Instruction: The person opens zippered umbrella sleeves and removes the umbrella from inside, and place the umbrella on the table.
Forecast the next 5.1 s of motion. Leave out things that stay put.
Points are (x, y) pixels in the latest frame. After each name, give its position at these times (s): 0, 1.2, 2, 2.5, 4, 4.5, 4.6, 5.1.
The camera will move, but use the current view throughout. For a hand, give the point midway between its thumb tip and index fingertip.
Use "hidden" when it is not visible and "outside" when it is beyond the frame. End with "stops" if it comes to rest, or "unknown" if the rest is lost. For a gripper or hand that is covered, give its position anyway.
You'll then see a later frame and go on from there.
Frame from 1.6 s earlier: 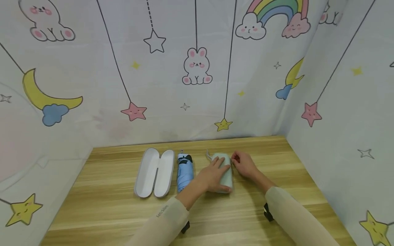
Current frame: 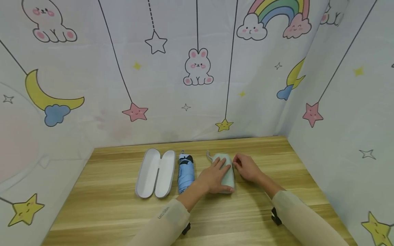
right hand: (230, 162) (231, 166) (231, 168) (231, 169) (232, 170) stops

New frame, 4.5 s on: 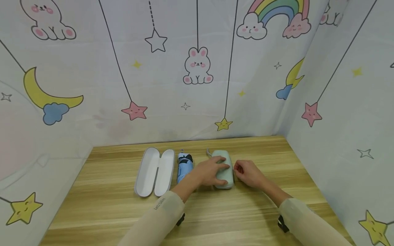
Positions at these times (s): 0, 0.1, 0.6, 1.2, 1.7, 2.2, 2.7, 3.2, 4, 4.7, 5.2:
right hand: (231, 170) (231, 170) (230, 171) (231, 174) (231, 177) (232, 178) (232, 180) (231, 182) (228, 185) (225, 185) (223, 186)

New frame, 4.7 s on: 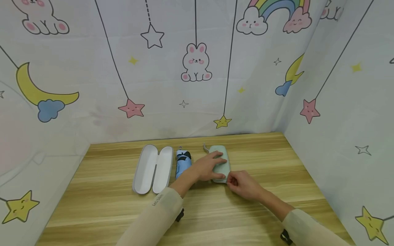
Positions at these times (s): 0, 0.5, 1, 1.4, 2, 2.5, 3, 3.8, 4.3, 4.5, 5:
left hand: (222, 168) (222, 168) (222, 168) (222, 167) (223, 166) (218, 164) (212, 165) stops
right hand: (224, 183) (223, 184) (222, 184) (223, 183) (228, 182) (236, 178) (239, 167) (239, 163) (240, 166) (240, 168) (240, 170)

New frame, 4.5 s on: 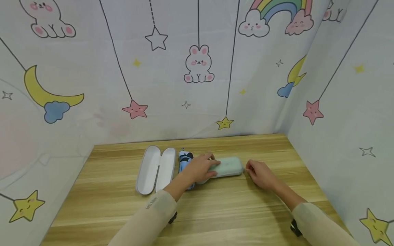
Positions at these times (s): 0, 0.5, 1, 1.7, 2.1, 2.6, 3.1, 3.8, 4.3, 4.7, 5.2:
right hand: (242, 169) (242, 171) (241, 172) (239, 174) (238, 174) (235, 175) (233, 176) (230, 177) (228, 177) (225, 178) (222, 178)

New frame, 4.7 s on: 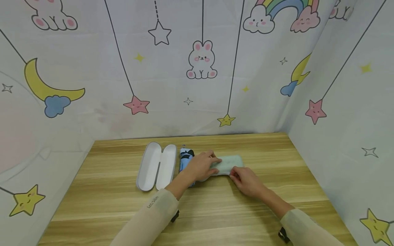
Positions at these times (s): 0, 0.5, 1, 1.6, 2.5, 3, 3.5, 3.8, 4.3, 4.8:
left hand: (217, 165) (217, 165) (217, 165) (216, 165) (214, 164) (210, 165) (207, 166) (209, 164) (207, 161) (215, 163)
right hand: (226, 176) (223, 176) (221, 177) (218, 177) (225, 166) (227, 153) (227, 156) (229, 158) (230, 164) (229, 163)

